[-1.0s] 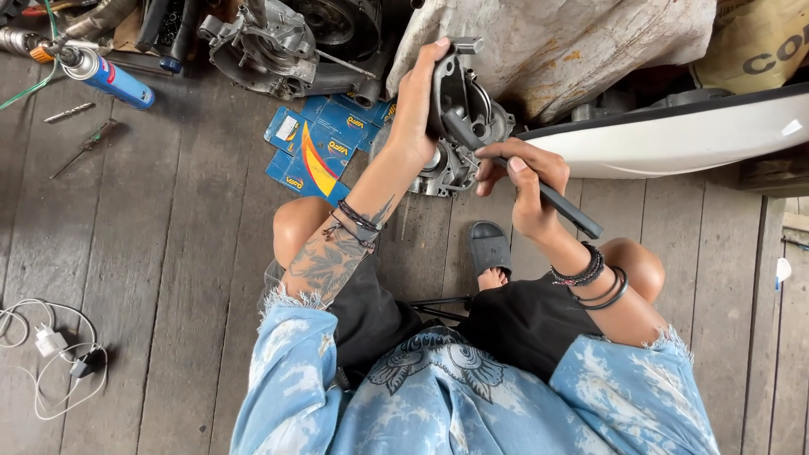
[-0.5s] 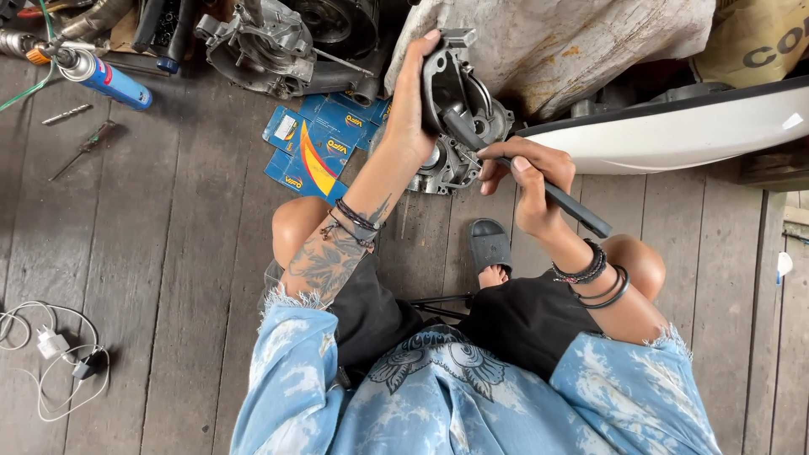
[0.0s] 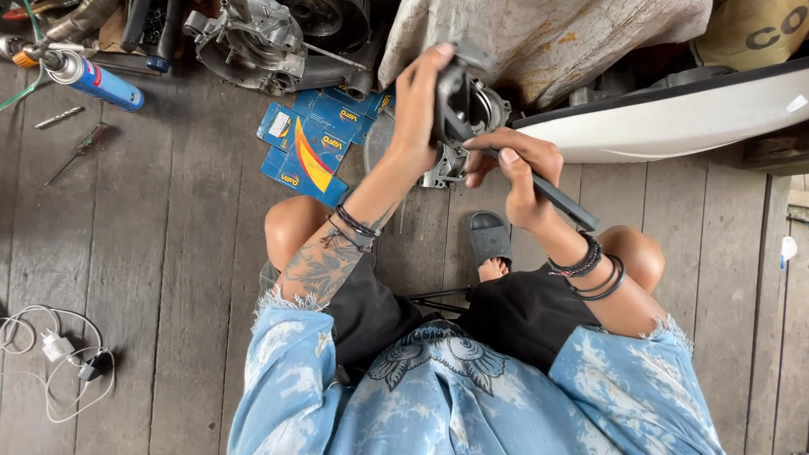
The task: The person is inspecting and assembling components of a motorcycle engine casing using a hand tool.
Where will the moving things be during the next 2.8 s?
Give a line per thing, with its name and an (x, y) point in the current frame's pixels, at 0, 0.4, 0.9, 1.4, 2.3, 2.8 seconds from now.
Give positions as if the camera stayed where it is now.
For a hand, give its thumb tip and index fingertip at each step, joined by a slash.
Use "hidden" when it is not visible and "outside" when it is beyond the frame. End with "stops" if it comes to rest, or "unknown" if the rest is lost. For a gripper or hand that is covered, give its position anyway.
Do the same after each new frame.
gray metal engine cover: (459, 94) (422, 74) (463, 100) (450, 90) (448, 73) (472, 96)
black long-handled brush: (522, 171) (567, 172) (526, 165) (515, 150) (553, 144) (577, 129)
left hand: (449, 49)/(471, 57) (398, 19)/(429, 38) (458, 56)/(465, 73) (449, 39)/(478, 73) (464, 44)/(460, 37) (467, 42)/(493, 73)
right hand: (506, 146)/(468, 149) (563, 157)/(522, 147) (507, 141)/(510, 143) (503, 135)/(506, 133) (525, 131)/(507, 115) (553, 124)/(541, 111)

